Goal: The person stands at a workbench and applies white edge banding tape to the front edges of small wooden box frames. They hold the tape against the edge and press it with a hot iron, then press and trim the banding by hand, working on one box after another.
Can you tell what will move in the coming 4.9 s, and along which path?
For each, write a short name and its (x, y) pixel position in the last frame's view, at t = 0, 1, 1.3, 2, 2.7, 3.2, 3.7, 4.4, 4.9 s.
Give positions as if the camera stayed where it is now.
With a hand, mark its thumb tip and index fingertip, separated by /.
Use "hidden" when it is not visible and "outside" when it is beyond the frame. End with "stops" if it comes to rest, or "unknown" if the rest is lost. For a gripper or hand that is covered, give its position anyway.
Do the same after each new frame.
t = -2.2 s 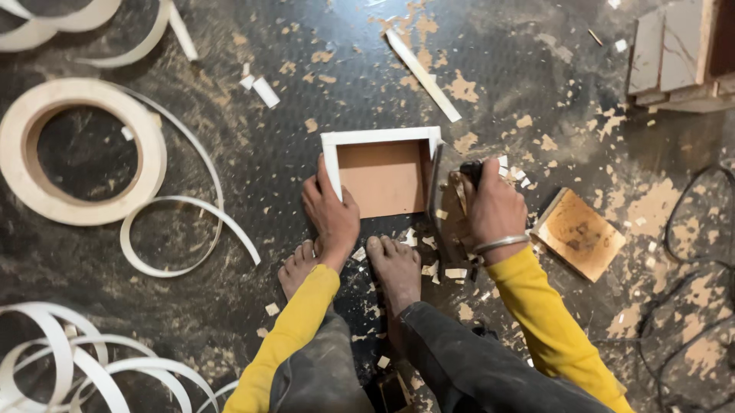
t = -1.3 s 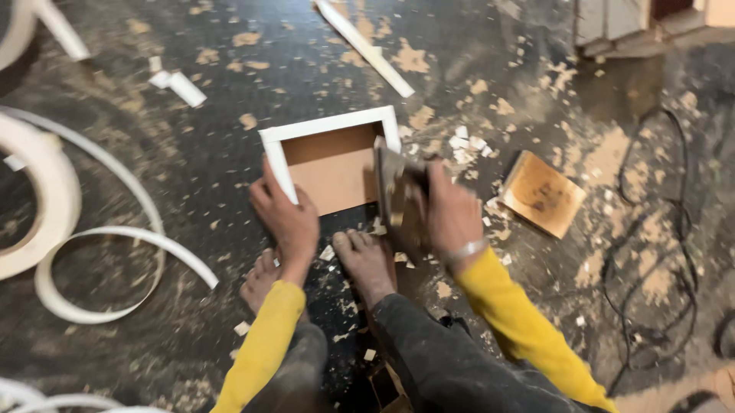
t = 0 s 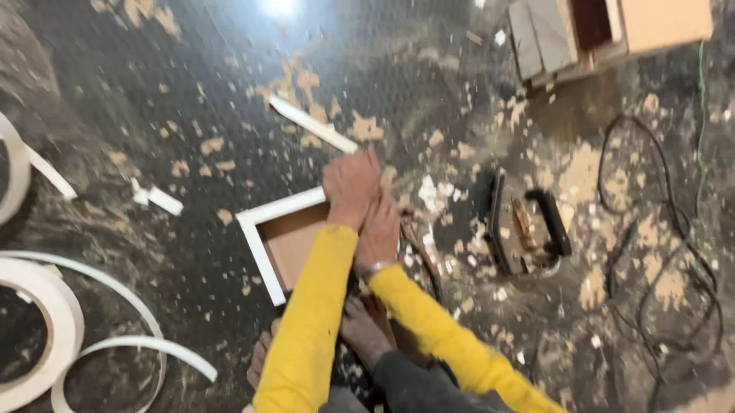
wooden box frame with white banded edges: (301, 239) outside stops
wooden box frame with raw chipboard edges: (671, 21) (671, 21) (671, 21) (671, 21) (671, 21) (671, 21) (671, 21) outside outside
left hand: (376, 137)/(365, 163) (200, 271)/(222, 269) (221, 305)/(228, 303) (230, 307)/(232, 302) (306, 341)/(303, 311) (295, 334)/(294, 314) (293, 304)/(291, 296) (296, 313)/(291, 296) (294, 325)/(295, 305)
right hand: (341, 208)/(377, 167) (331, 310)/(331, 298) (327, 314)/(315, 284) (238, 133)/(240, 76) (348, 308)/(336, 288) (345, 316)/(331, 297) (533, 150)/(563, 122) outside outside/(531, 10)

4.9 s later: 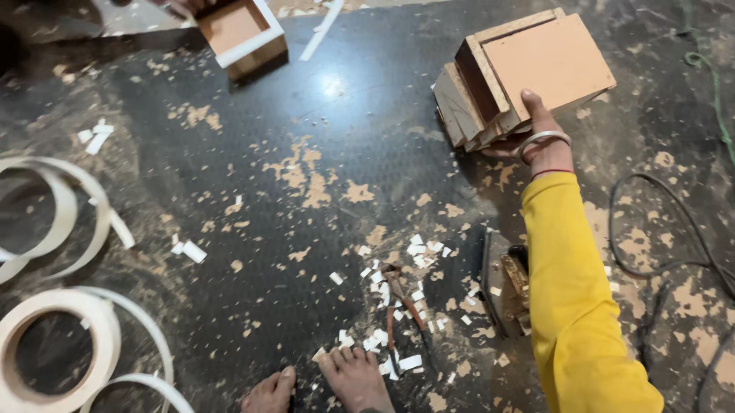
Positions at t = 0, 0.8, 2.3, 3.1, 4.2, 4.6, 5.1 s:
metal iron with black handle: (508, 287) (508, 287) (508, 287) (508, 287) (455, 287) (370, 280) (341, 289)
wooden box frame with raw chipboard edges: (547, 67) (532, 82) (297, 244) stops
white edge banding tape trailing from roll: (152, 383) (152, 383) (260, 292) (258, 298) (263, 301) (262, 303) (236, 315)
left hand: (293, 376)/(297, 356) outside/(273, 398) (325, 277)/(326, 260) (320, 282)/(315, 268) (327, 281)/(322, 273) (326, 281)/(322, 271) (295, 294)/(287, 285)
right hand: (520, 74)/(495, 90) (515, 113)/(519, 119) (348, 272)/(343, 252) (349, 269)/(346, 259) (456, 276)/(468, 263) (368, 270)/(389, 259) (340, 275)/(360, 263)

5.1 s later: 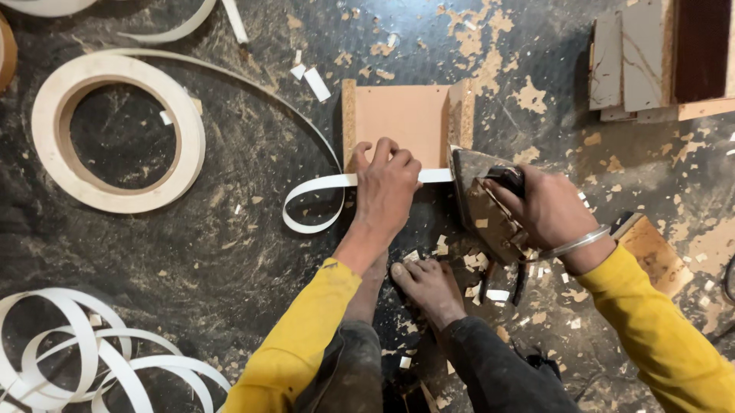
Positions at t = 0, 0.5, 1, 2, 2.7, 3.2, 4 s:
metal iron with black handle: (494, 204) (452, 195) (417, 188) (366, 173) (427, 183) (411, 183) (379, 177)
white edge banding tape trailing from roll: (347, 180) (384, 178) (370, 178) (310, 179) (353, 178) (350, 178) (284, 211)
left hand: (416, 185)/(414, 172) (378, 187)/(373, 169) (365, 190)/(359, 175) (300, 189)/(287, 175) (337, 180)/(337, 172) (343, 175)/(331, 169) (346, 174)/(337, 177)
right hand: (491, 188)/(510, 182) (450, 180)/(475, 173) (412, 178)/(440, 170) (354, 175)/(382, 162) (421, 172)/(452, 168) (407, 176)/(434, 164) (362, 175)/(392, 165)

